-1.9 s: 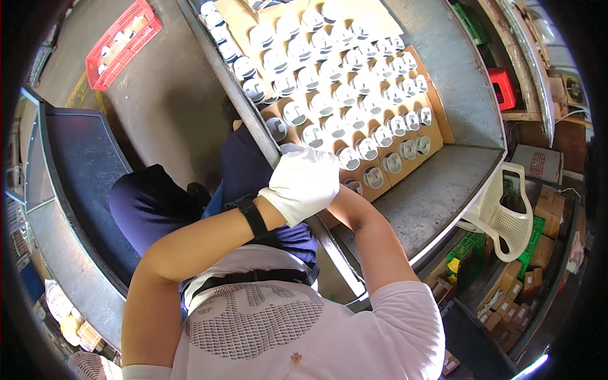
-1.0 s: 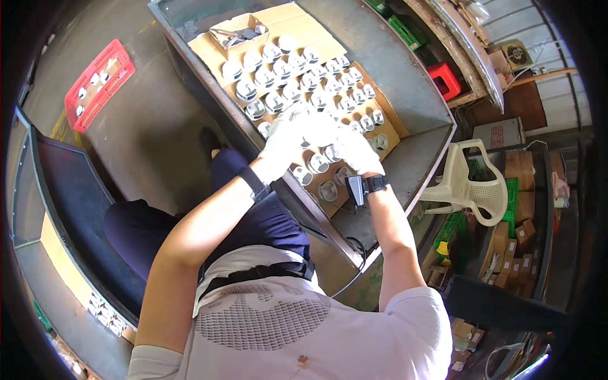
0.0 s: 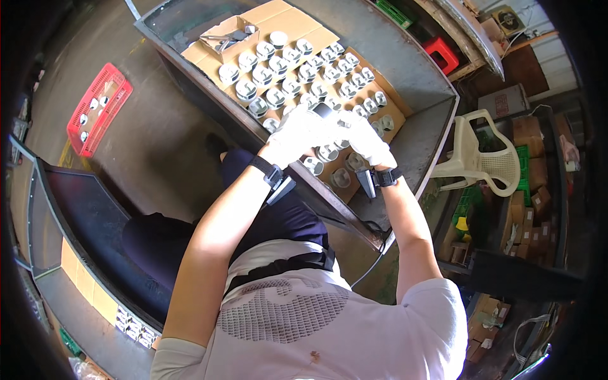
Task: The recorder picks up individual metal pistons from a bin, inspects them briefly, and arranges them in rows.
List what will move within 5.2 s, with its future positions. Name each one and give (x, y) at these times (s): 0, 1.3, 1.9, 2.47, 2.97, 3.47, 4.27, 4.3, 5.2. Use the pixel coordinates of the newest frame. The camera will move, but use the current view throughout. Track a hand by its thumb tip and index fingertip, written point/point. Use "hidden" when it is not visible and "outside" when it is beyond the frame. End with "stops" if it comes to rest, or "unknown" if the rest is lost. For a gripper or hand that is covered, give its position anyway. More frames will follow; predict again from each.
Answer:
silver metal piston: (323, 117) (326, 120) (307, 133) (291, 154) (292, 160) (283, 158) stops
silver metal piston: (304, 117) (304, 117) (304, 117) (304, 117) (304, 117) (293, 117) (305, 99) (310, 99) (336, 108)
left hand: (328, 145)/(326, 121) (334, 129)/(328, 111) (285, 87)/(285, 73) (274, 105)/(275, 95) (278, 106)/(279, 99) (272, 104)/(272, 100) (275, 107)/(274, 105) (275, 106)/(274, 105) (322, 144)/(331, 121)
right hand: (335, 129)/(331, 123) (362, 109)/(353, 112) (321, 138)/(317, 135) (292, 156)/(290, 148) (282, 164)/(284, 163) (286, 149)/(287, 145) (318, 131)/(315, 122) (322, 129)/(319, 119) (335, 127)/(329, 118)

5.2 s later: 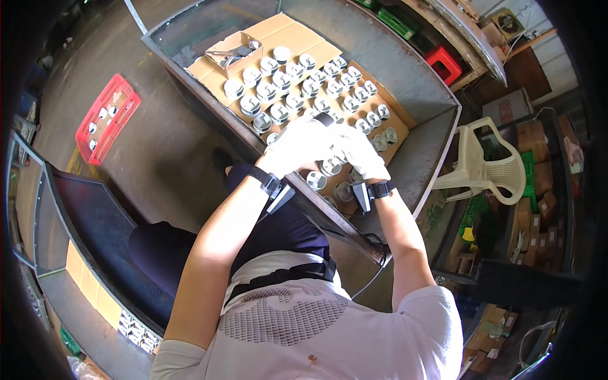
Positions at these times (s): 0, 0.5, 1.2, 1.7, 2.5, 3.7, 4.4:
silver metal piston: (322, 125) (321, 128) (318, 130) (317, 131) (302, 157) (298, 162) (298, 162)
silver metal piston: hidden hidden hidden hidden hidden (309, 145) (329, 121)
left hand: (322, 158)/(331, 135) (322, 140)/(323, 117) (323, 145)/(316, 115) (327, 151)/(317, 118) (282, 123)/(282, 116) (282, 126)/(281, 115) (294, 113)/(299, 107)
right hand: (334, 141)/(329, 133) (332, 145)/(328, 138) (350, 123)/(341, 113) (343, 129)/(335, 124) (303, 149)/(303, 148) (310, 145)/(313, 147) (335, 133)/(333, 123)

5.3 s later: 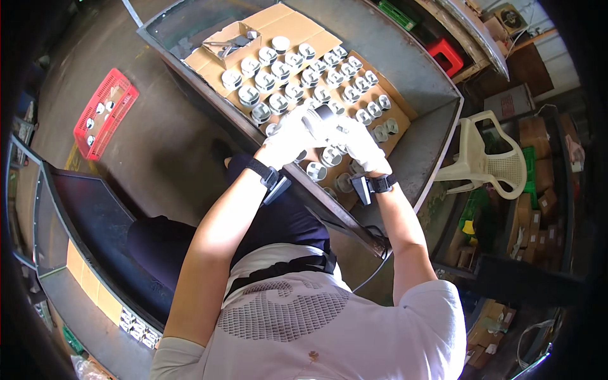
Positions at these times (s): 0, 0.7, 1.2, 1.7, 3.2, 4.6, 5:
silver metal piston: (320, 121) (320, 123) (323, 120) (316, 117) (328, 143) (313, 136) (313, 136)
silver metal piston: (331, 103) (331, 103) (331, 103) (331, 103) (331, 103) (351, 108) (336, 120)
left hand: (328, 143)/(323, 117) (331, 140)/(326, 107) (331, 137)/(330, 110) (330, 135)/(320, 107) (303, 115)/(301, 103) (311, 111)/(316, 107) (332, 143)/(341, 119)
right hand: (332, 134)/(326, 128) (337, 135)/(332, 131) (356, 113)/(347, 108) (358, 114)/(348, 115) (332, 147)/(334, 147) (348, 126)/(349, 116) (338, 132)/(337, 120)

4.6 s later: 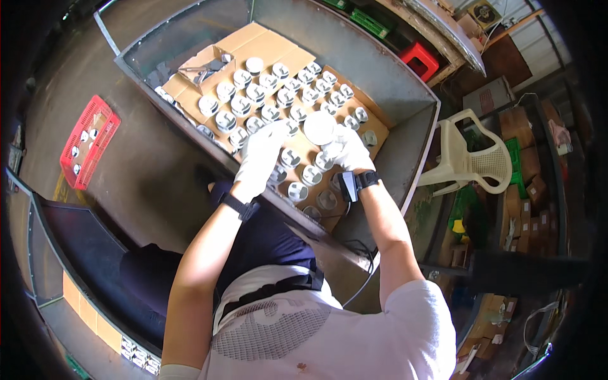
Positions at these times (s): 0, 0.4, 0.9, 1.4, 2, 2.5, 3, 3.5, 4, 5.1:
silver metal piston: (320, 128) (306, 141) (292, 145) (288, 147) (283, 144) (288, 147) (306, 140) stops
silver metal piston: (312, 112) (312, 112) (312, 112) (312, 112) (312, 112) (312, 112) (312, 112) (312, 112) (304, 97) (300, 73)
left hand: (282, 134)/(287, 129) (306, 164)/(313, 139) (298, 162)/(288, 130) (296, 157)/(292, 127) (297, 152)/(295, 134) (300, 161)/(297, 132) (266, 136)/(262, 115) (268, 146)/(269, 136) (270, 154)/(269, 135) (270, 151)/(269, 145)
right hand: (322, 143)/(321, 133) (312, 150)/(310, 138) (310, 164)/(302, 155) (310, 148)/(304, 142) (331, 129)/(321, 125) (313, 143)/(308, 137) (314, 139)/(311, 140) (315, 152)/(318, 152) (316, 135)/(318, 137) (321, 130)/(319, 119)

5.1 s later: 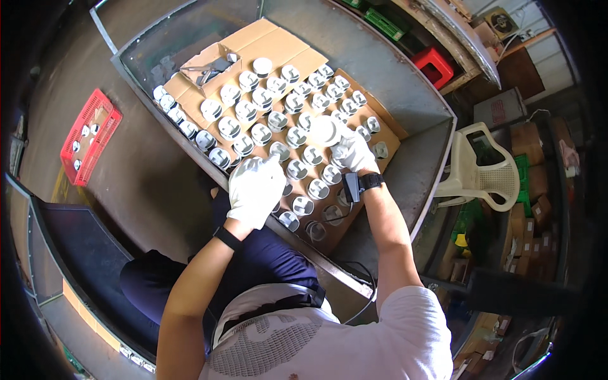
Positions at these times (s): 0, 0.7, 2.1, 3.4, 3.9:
silver metal piston: (325, 130) (321, 170) (309, 176) (301, 178) (319, 165)
left hand: (277, 170)/(276, 163) (331, 188)/(341, 168) (308, 185)/(310, 152) (294, 170)/(303, 161) (299, 171)/(300, 145)
right hand: (332, 144)/(331, 132) (338, 160)/(328, 151) (320, 171)/(313, 161) (327, 177)/(321, 177) (331, 185)/(323, 179)

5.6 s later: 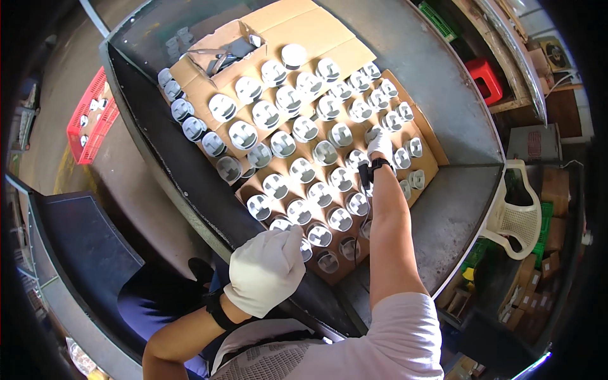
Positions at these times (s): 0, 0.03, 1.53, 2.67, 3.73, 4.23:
silver metal piston: (374, 136) (376, 136) (331, 222) (333, 239) (311, 259) (363, 194)
left hand: (291, 248)/(302, 232) (290, 248)/(301, 232) (327, 247)/(335, 216) (336, 265)/(344, 214) (294, 230)/(310, 210) (283, 223)/(288, 197)
right hand: (380, 128)/(374, 131) (379, 129)/(373, 131) (340, 238)/(338, 218) (357, 238)/(343, 220) (327, 287)/(309, 275) (369, 198)/(362, 201)

